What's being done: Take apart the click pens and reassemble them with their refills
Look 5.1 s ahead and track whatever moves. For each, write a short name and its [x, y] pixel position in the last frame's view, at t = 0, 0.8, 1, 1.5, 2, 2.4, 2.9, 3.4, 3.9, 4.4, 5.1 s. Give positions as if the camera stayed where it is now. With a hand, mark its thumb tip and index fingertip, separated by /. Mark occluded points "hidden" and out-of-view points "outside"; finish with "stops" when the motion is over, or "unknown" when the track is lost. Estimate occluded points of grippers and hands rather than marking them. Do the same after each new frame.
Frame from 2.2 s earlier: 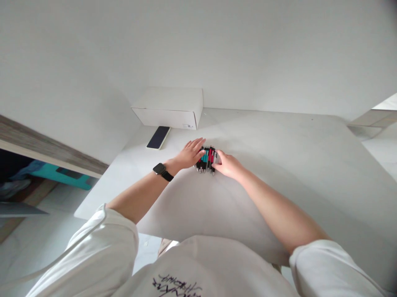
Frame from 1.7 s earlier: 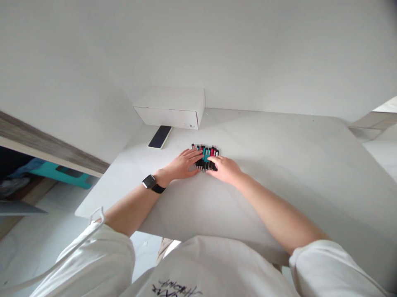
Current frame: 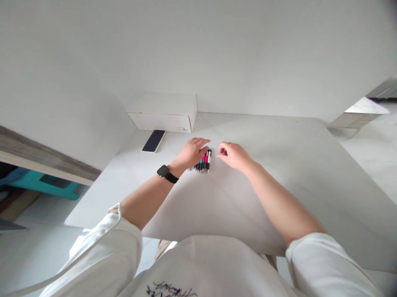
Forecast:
white pen barrel with black clip: [210, 156] [210, 156] [210, 156] [210, 156] [210, 156] [219, 151] [225, 151] [230, 156] stops
black pen grip section: [208, 167] hidden hidden hidden hidden [213, 162] [210, 158] [212, 159] stops
left hand: [207, 148]/[211, 143] [218, 163]/[218, 165] [213, 156]/[213, 156] [209, 158]/[210, 151] [213, 164]/[208, 161] [214, 161]/[212, 162] [215, 158]/[214, 158] stops
right hand: [217, 158]/[218, 154] [229, 164]/[233, 165] [231, 160]/[232, 163] [234, 156]/[234, 159] [233, 156]/[234, 159] [236, 154]/[237, 158] [241, 150]/[242, 145] [232, 158]/[231, 157] [234, 156]/[234, 156] [230, 159]/[228, 160] [232, 157]/[231, 161]

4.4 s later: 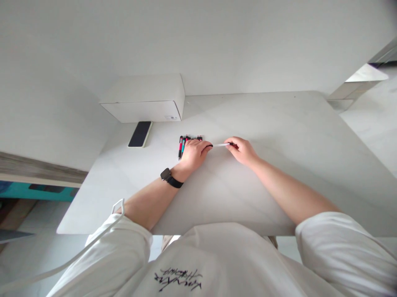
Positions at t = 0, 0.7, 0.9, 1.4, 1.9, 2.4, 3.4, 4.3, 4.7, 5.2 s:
white pen barrel with black clip: [225, 144] [224, 145] [226, 143] [225, 141] [224, 143] [229, 139] [242, 139] [245, 147] [241, 147] hidden
black pen grip section: [209, 146] [209, 146] [210, 146] [208, 146] [209, 146] [209, 150] stops
left hand: [211, 147]/[211, 147] [210, 147]/[211, 147] [210, 147]/[211, 146] [210, 147]/[211, 146] [210, 147]/[211, 146] [212, 151]/[215, 146] [212, 155]/[215, 152] [213, 155]/[216, 151] stops
right hand: [226, 146]/[224, 146] [228, 144]/[227, 147] [227, 145]/[228, 142] [229, 143]/[228, 141] [229, 141]/[228, 142] [233, 137]/[234, 134] [245, 133]/[244, 131] [242, 139]/[241, 137] [240, 140]/[239, 138] [227, 149]/[226, 150]

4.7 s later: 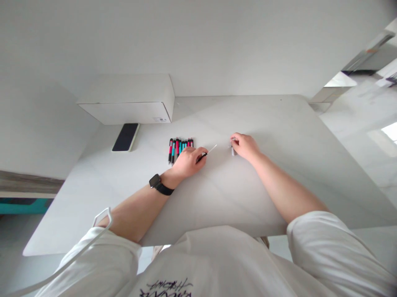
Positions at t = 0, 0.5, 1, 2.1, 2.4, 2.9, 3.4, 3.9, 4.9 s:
black pen grip section: [202, 156] [201, 155] [197, 153] [198, 154] [197, 153] [197, 153] [197, 153] [198, 153] [207, 143]
thin white pen refill: [212, 149] [212, 153] [215, 145] [226, 148] [227, 151] stops
small metal pen spring: hidden hidden hidden [206, 151] [206, 150] [215, 139] [221, 147] hidden hidden
left hand: [205, 157]/[208, 154] [206, 155]/[207, 153] [202, 152]/[203, 151] [203, 154]/[203, 154] [203, 153]/[203, 153] [203, 151]/[203, 151] [203, 152]/[203, 152] [205, 154]/[204, 147] [199, 148]/[199, 148]
right hand: [232, 141]/[230, 140] [219, 151]/[218, 152] [225, 141]/[225, 143] [222, 134]/[225, 139] [215, 139]/[215, 141] [214, 138]/[214, 139] [223, 144]/[221, 146] [215, 144]/[215, 147] [212, 142]/[213, 148]

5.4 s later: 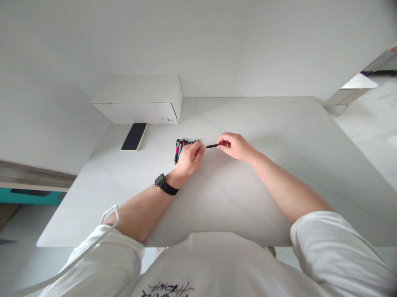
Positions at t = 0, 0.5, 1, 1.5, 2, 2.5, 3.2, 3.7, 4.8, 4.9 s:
black pen grip section: [213, 146] [212, 145] [210, 150] [213, 159] [216, 148] [222, 143] [220, 147] [220, 152] stops
silver cone pen tip: [205, 148] [204, 146] [205, 147] [205, 147] [206, 152] [209, 153] stops
left hand: [204, 148]/[203, 155] [204, 147]/[203, 154] [204, 148]/[204, 154] [206, 150]/[206, 151] [205, 154]/[206, 154] [207, 155]/[206, 155] [208, 154]/[205, 155] [209, 154]/[207, 154] [225, 167]/[217, 178] [225, 170]/[214, 178]
right hand: [218, 147]/[218, 146] [217, 147]/[217, 145] [217, 147]/[216, 142] [217, 155]/[214, 156] [221, 148]/[217, 149] [225, 138]/[224, 140] [221, 141]/[221, 144] [219, 145]/[219, 148] [226, 157]/[227, 163] [222, 161]/[221, 166]

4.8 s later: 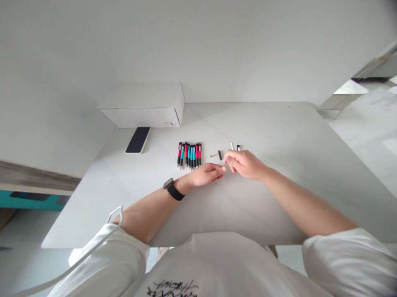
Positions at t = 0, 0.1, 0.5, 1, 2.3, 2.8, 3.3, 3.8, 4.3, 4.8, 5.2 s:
left hand: [226, 169]/[219, 179] [226, 171]/[216, 179] [225, 178]/[209, 181] [226, 178]/[215, 185] [209, 152]/[210, 152] [210, 154]/[211, 153] stops
right hand: [227, 158]/[228, 165] [224, 163]/[222, 168] [221, 165]/[226, 171] [221, 168]/[221, 173] [222, 154]/[218, 156] [224, 155]/[220, 154] [222, 156]/[218, 155] [223, 156]/[219, 156] [223, 156]/[219, 155] [222, 157]/[218, 153] [222, 157]/[221, 156]

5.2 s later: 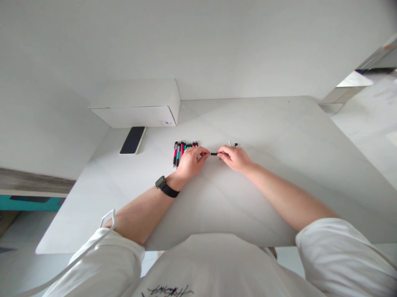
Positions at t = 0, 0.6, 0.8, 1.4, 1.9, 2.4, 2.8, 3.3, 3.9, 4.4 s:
black pen grip section: [215, 154] [215, 152] [215, 153] [214, 153] [215, 153] [215, 154] [214, 154] [215, 154] [215, 169] [215, 169]
silver cone pen tip: [209, 153] [209, 152] [208, 153] [209, 153] [209, 153] [208, 154] [208, 154] [209, 156] [213, 176] [215, 176]
left hand: [207, 155]/[209, 154] [206, 155]/[208, 154] [206, 154]/[208, 153] [206, 155]/[208, 154] [206, 155]/[208, 154] [206, 155]/[208, 154] [206, 155]/[208, 154] [204, 151]/[205, 148] stops
right hand: [219, 156]/[218, 155] [220, 154]/[218, 154] [220, 156]/[216, 150] [220, 155]/[218, 155] [220, 156]/[218, 155] [220, 157]/[218, 155] [219, 156]/[218, 155] [221, 154]/[217, 153] [218, 164]/[214, 167] [219, 163]/[215, 166]

